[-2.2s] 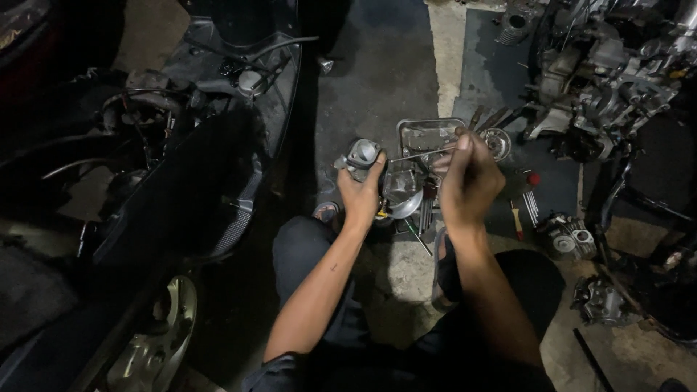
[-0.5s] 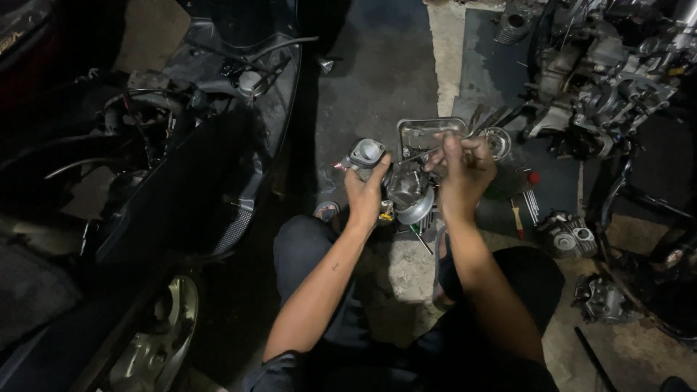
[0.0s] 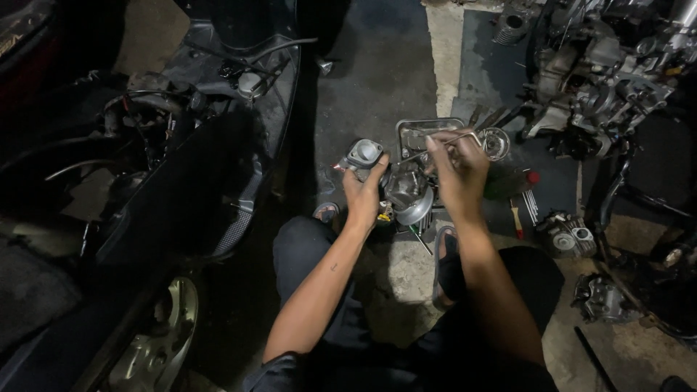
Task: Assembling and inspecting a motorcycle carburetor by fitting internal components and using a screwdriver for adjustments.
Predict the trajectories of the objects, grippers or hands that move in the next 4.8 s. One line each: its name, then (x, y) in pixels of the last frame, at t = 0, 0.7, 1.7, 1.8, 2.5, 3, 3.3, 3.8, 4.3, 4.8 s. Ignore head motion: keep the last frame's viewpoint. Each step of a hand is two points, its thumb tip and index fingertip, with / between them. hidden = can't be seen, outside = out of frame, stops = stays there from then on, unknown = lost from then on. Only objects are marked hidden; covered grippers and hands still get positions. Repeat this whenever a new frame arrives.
silver carburetor with intake elbow: (393, 181) (393, 181) (393, 182) (392, 181) (391, 181) (392, 182) (392, 182) (397, 185) (399, 189) (361, 178)
long metal hex key: (429, 151) (432, 148) (428, 152) (428, 152) (429, 153) (432, 154) (431, 153) (447, 136) (420, 165) (425, 151)
left hand: (392, 153)/(379, 163) (391, 154)/(381, 158) (389, 154)/(379, 160) (393, 153)/(383, 158) (394, 152)/(381, 161) (391, 156)/(379, 165) (394, 156)/(381, 162) (396, 162)/(385, 165) (403, 171)/(387, 161) (354, 143)/(342, 146)
right hand: (430, 142)/(429, 137) (430, 142)/(437, 131) (424, 148)/(431, 142) (422, 146)/(429, 140) (419, 148)/(421, 146) (423, 153)/(425, 137) (436, 149)/(432, 139) (447, 140)/(437, 140) (407, 181)/(411, 174) (413, 147)/(415, 147)

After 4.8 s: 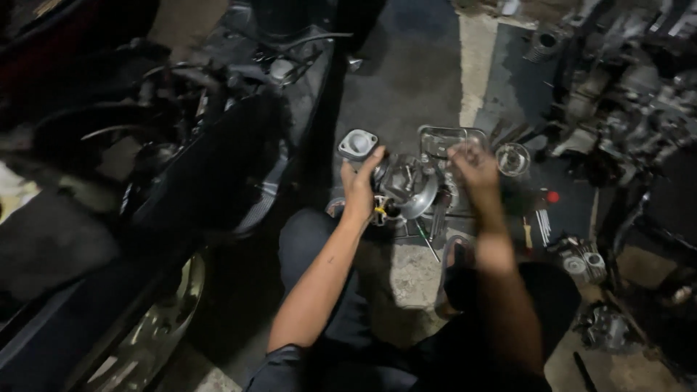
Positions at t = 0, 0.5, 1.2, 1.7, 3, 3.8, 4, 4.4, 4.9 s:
silver carburetor with intake elbow: (392, 174) (376, 178) (357, 176) (369, 177) (415, 173) (403, 181) (403, 180) (387, 184) (390, 187)
long metal hex key: (457, 156) (304, 174) (260, 180) (259, 186) stops
left hand: (393, 139)/(375, 141) (299, 183)/(301, 176) (343, 144)/(347, 139) (353, 150)/(358, 144) (413, 148)/(404, 152) (395, 151)/(402, 148) (391, 151)/(398, 149) (387, 145)/(402, 142) (388, 150)/(411, 146)
right hand: (444, 151)/(445, 151) (304, 179)/(304, 175) (257, 187)/(257, 179) (301, 173)/(300, 168) (423, 193)/(435, 158) (453, 171)/(449, 161) (449, 177)/(442, 171) (447, 186)/(440, 178) (435, 195)/(430, 188)

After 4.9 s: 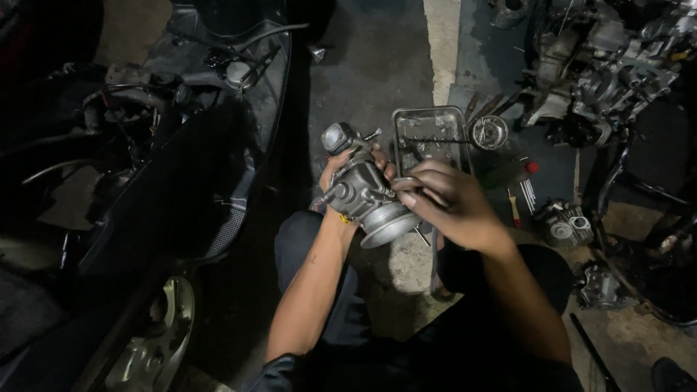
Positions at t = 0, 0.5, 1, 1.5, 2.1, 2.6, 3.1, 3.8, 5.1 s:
silver carburetor with intake elbow: (362, 188) (379, 182) (383, 182) (373, 190) (385, 198) (390, 188) (422, 153) (418, 170) (413, 169)
left hand: (353, 150)/(377, 142) (365, 152)/(371, 153) (371, 151)/(361, 145) (361, 162)/(379, 145) (377, 156)/(399, 146) (391, 147)/(395, 152) (391, 164)/(392, 157) (424, 198)/(407, 144) (422, 193)/(402, 146)
right hand: (401, 198)/(396, 190) (399, 193)/(401, 172) (403, 196)/(404, 168) (411, 185)/(400, 171) (391, 181)/(384, 171) (393, 181)/(386, 179) (447, 148)/(438, 153) (447, 158)/(439, 161) (444, 155)/(445, 174)

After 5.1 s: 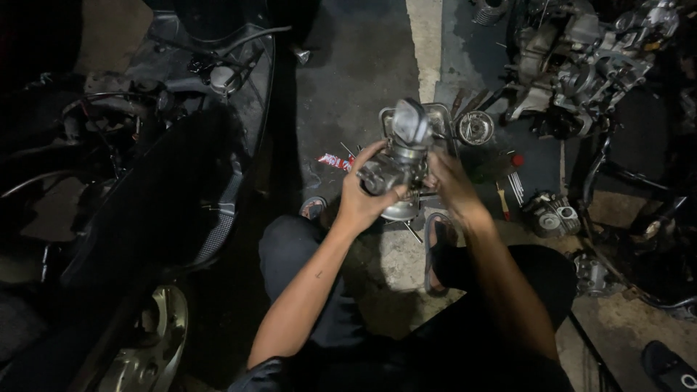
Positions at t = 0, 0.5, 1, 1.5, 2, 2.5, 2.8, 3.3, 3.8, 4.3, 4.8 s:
silver carburetor with intake elbow: (397, 167) (377, 154) (371, 161) (334, 162) (317, 165) (307, 164) (311, 161) (325, 159) (333, 152) (351, 151) (361, 152)
green-handled screwdriver: (411, 230) (411, 230) (411, 230) (411, 230) (411, 230) (411, 230) (411, 230) (411, 230) (411, 230) (411, 230) (443, 207)
short grey tube: hidden (424, 176) (341, 175) (242, 174) (239, 167) hidden hidden hidden hidden hidden hidden
left hand: (407, 189)/(386, 144) (363, 161)/(350, 131) (360, 174)/(346, 136) (317, 176)/(303, 139) (302, 179)/(283, 143) (297, 176)/(279, 142) (302, 175)/(284, 143) (311, 173)/(294, 140) (315, 167)/(299, 136) (336, 162)/(319, 133) (353, 167)/(334, 130)
right hand: (427, 152)/(428, 170) (424, 177)/(426, 177) (361, 175)/(362, 166) (262, 185)/(255, 178) (231, 178)/(238, 169) (227, 185)/(234, 175) (229, 187)/(227, 182) (246, 188)/(242, 184) (406, 218)/(409, 213) (406, 251)/(407, 252) (386, 216)/(387, 214)

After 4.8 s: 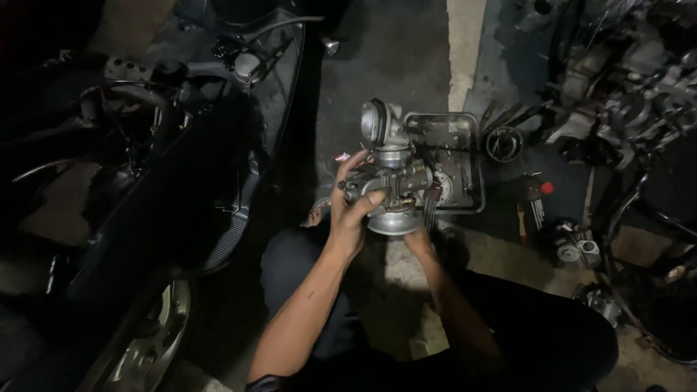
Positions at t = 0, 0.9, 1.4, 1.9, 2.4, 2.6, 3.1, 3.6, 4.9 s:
silver carburetor with intake elbow: (390, 177) (409, 181) (383, 190) (381, 210) (388, 208) (390, 209) (412, 222) (414, 221) (404, 208)
green-handled screwdriver: (455, 219) (590, 174) (511, 214) (484, 225) (476, 223) (477, 222) (493, 224) (488, 228) (462, 206)
left hand: (381, 194)/(363, 148) (397, 200)/(386, 153) (346, 179)/(361, 166) (350, 177)/(370, 169) (360, 189)/(385, 172) (361, 196)/(390, 176) (379, 216)/(406, 195) (382, 210)/(419, 187) (366, 204)/(402, 174)
right hand: (400, 227)/(400, 224) (596, 168)/(580, 196) (507, 233)/(520, 227) (482, 259)/(492, 232) (491, 254)/(481, 221) (487, 252)/(480, 223) (506, 256)/(488, 221) (512, 255)/(496, 236) (491, 231)/(468, 202)

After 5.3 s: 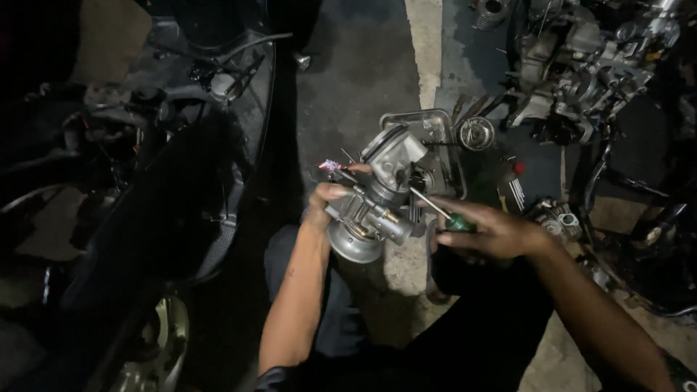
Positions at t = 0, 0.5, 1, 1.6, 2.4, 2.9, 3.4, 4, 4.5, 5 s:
silver carburetor with intake elbow: (376, 200) (379, 195) (386, 189) (386, 188) (371, 192) (358, 198) (365, 195) (375, 195) (379, 192) (382, 191)
green-handled screwdriver: (446, 215) (438, 189) (446, 192) (435, 201) (445, 190) (441, 210) (447, 207) (453, 203) (444, 193) (445, 183)
left hand: (344, 195)/(373, 164) (351, 190)/(379, 155) (373, 199)/(375, 154) (377, 196)/(374, 155) (353, 191)/(378, 154) (348, 193)/(376, 160) (339, 196)/(371, 162) (342, 184)/(371, 160) (347, 184)/(375, 154) (350, 186)/(376, 156)
right hand: (443, 237)/(425, 196) (458, 212)/(441, 181) (420, 186)/(429, 174) (411, 193)/(416, 175) (425, 208)/(438, 169) (440, 236)/(426, 200) (448, 230)/(435, 199) (458, 224)/(437, 194) (447, 223)/(443, 191) (473, 219)/(458, 184)

